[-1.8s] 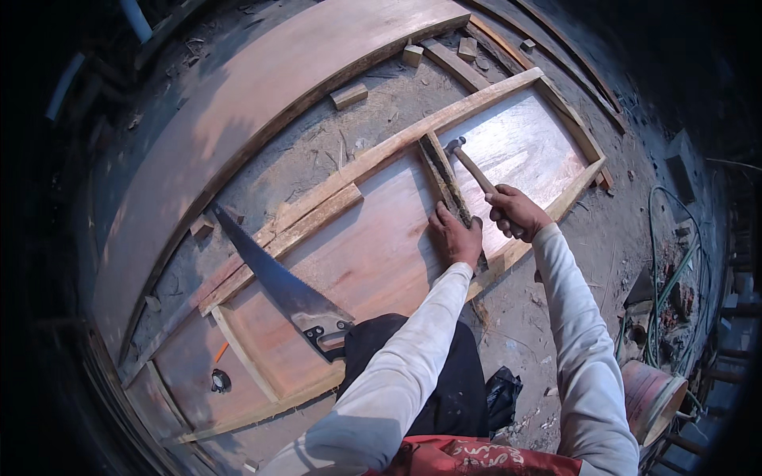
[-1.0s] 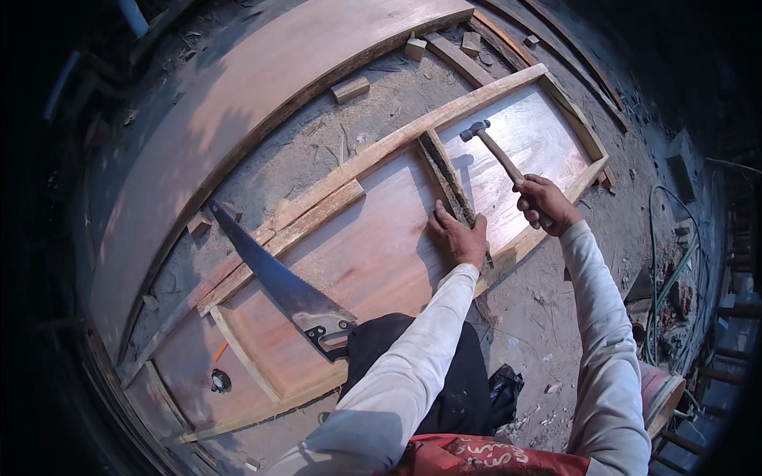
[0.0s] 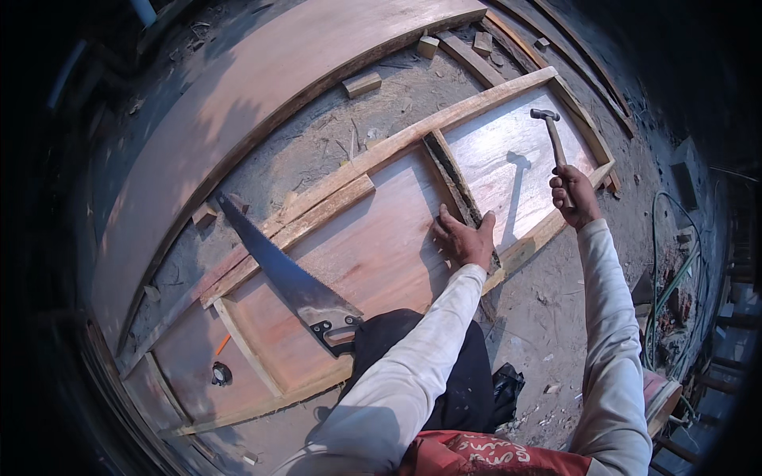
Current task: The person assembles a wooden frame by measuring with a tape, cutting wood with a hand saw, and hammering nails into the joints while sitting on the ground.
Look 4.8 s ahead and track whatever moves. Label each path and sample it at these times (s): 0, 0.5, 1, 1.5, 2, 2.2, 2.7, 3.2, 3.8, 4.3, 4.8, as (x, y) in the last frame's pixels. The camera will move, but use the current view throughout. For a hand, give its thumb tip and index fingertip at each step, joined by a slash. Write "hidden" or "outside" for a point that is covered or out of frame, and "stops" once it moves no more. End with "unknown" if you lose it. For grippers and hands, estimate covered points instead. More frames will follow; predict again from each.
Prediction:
ball-peen hammer with wooden handle: (557, 148) (551, 158) (563, 155) (467, 186) (483, 175) (491, 177) (724, 158) (620, 98) (648, 229) (637, 309) (663, 349)
short wooden crosspiece with dark bark edge: (462, 195) (451, 206) stops
left hand: (483, 217)/(439, 207) (346, 177)/(329, 179) (349, 175)/(333, 178) (344, 180)/(328, 183) (343, 180)/(326, 182) (347, 179)/(332, 181) (341, 180)/(326, 182) (339, 182)/(323, 185) (341, 178)/(324, 179) (338, 175)/(320, 178) (336, 176)/(318, 178)
right hand: (560, 165)/(557, 173) (549, 177)/(546, 186) (538, 166)/(537, 175) (497, 195)/(498, 204) (495, 196)/(498, 204) (487, 204)/(491, 210) (640, 151)/(650, 140) (554, 171)/(559, 161) (562, 295)/(564, 279) (550, 344)/(548, 347) (579, 359)/(578, 350)

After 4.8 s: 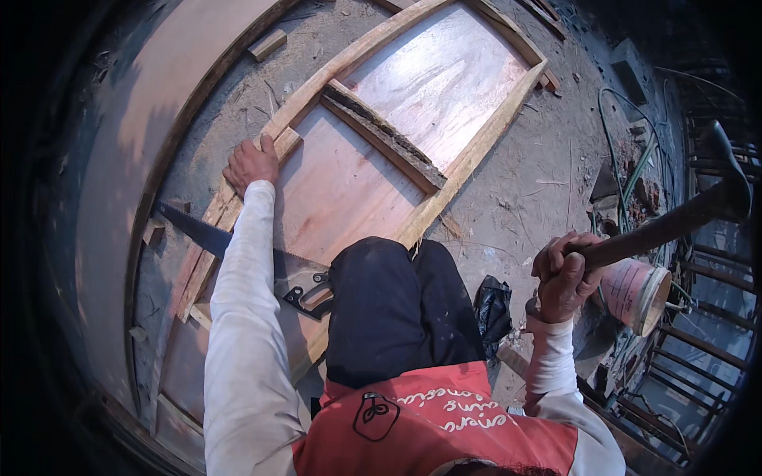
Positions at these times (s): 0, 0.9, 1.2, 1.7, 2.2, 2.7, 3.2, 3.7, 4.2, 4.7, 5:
ball-peen hammer with wooden handle: (649, 236) (464, 222) (483, 147) (415, 102) (383, 203) (445, 218) (427, 227) (416, 261) (439, 216) (444, 214) (448, 179)
right hand: (563, 257)/(559, 248) (471, 262)/(481, 262) (477, 206)/(472, 208) (410, 157)/(418, 162) (422, 238)/(428, 218) (470, 253)/(480, 245) (455, 260)/(467, 255) (456, 262)/(466, 255) (465, 249)/(477, 243) (475, 245)/(484, 240) (466, 220)/(462, 231)

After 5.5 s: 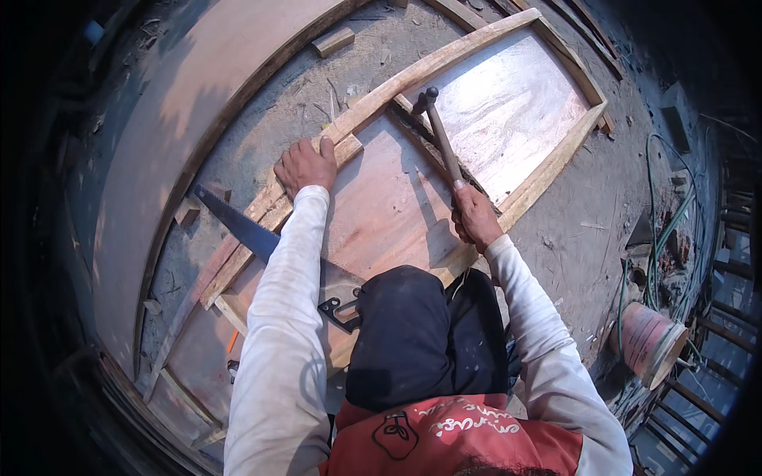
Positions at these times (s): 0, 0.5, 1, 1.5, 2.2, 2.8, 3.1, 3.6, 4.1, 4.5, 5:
ball-peen hammer with wooden handle: (445, 149) (492, 123) (473, 116) (505, 284) (468, 327) hidden hidden hidden hidden (481, 318) (534, 366)
steel nail: hidden hidden hidden hidden hidden hidden (534, 381) (539, 380) (538, 353) (529, 327) (506, 251)
left hand: (326, 140)/(307, 145) (326, 141)/(307, 145) (321, 145)/(303, 148) (293, 144)/(274, 137) (470, 323)/(472, 303) (482, 319)/(486, 301) (530, 365)/(531, 352) (521, 357)/(525, 350) (525, 337)/(524, 332) (512, 309)/(513, 307) (496, 241)/(493, 240)
right hand: (465, 184)/(461, 202) (496, 141)/(476, 154) (475, 153)/(466, 172) (499, 324)/(508, 311) (502, 345)/(501, 342) (515, 348)/(515, 347) (535, 367)/(533, 363) (541, 364)/(542, 357) (536, 342)/(531, 335) (467, 321)/(469, 320) (529, 348)/(529, 339)

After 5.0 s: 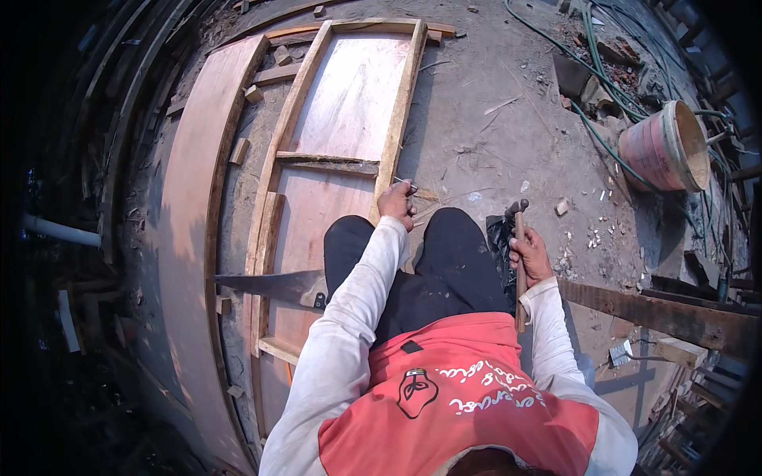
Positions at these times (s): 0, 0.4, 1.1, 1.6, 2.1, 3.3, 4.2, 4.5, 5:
ball-peen hammer with wooden handle: (520, 252) (484, 230) (459, 207) (428, 206) (446, 203) (471, 211) (474, 209) (475, 204) (454, 211)
left hand: (405, 182)/(406, 183) (407, 177)/(408, 176) (405, 175)/(407, 175) (406, 175)/(408, 176) (407, 177)/(408, 178) (337, 187)/(346, 183) (335, 320)/(336, 328) stops
right hand: (508, 240)/(509, 234) (474, 246)/(476, 249) (457, 203)/(452, 210) (423, 206)/(422, 214) (439, 200)/(438, 206) (461, 205)/(460, 210) (447, 199)/(448, 204) (458, 197)/(458, 203) (428, 204)/(429, 209)

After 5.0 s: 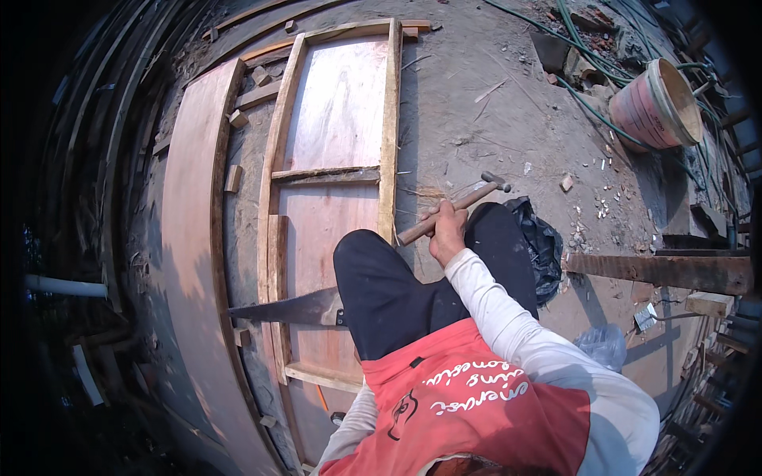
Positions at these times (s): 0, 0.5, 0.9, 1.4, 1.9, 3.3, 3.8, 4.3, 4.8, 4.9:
ball-peen hammer with wooden handle: (460, 205) (417, 209) (416, 214) (445, 197) (498, 179) (445, 202) (404, 215) (434, 199) (463, 262) (464, 272)
right hand: (432, 202)/(434, 207) (414, 203)/(416, 211) (415, 206)/(417, 213) (441, 191)/(443, 198) (485, 175)/(481, 181) (458, 185)/(453, 193) (416, 199)/(413, 208) (423, 207)/(427, 207) (475, 277)/(466, 279) (476, 286)/(466, 287)

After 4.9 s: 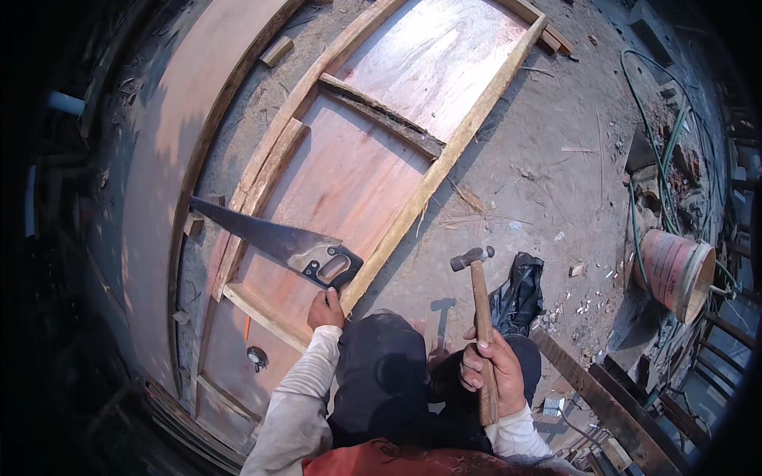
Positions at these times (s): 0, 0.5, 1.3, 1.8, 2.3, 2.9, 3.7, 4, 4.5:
ball-peen hammer with wooden handle: (482, 321) (492, 357) (648, 156) outside outside (300, 21) (269, 7) (285, 27) (266, 17)
steel nail: hidden hidden hidden hidden (297, 82) (317, 90) stops
left hand: (332, 289)/(330, 297) (329, 343)/(323, 331) (352, 386)/(358, 381) (271, 235)/(271, 229) (296, 78)/(298, 87) (319, 82)/(320, 89) stops
right hand: (486, 342)/(475, 335) (490, 372)/(476, 365) (650, 184)/(644, 191) outside outside outside/(325, 5) outside/(297, 0) (295, 7)/(307, 14) outside/(293, 4)

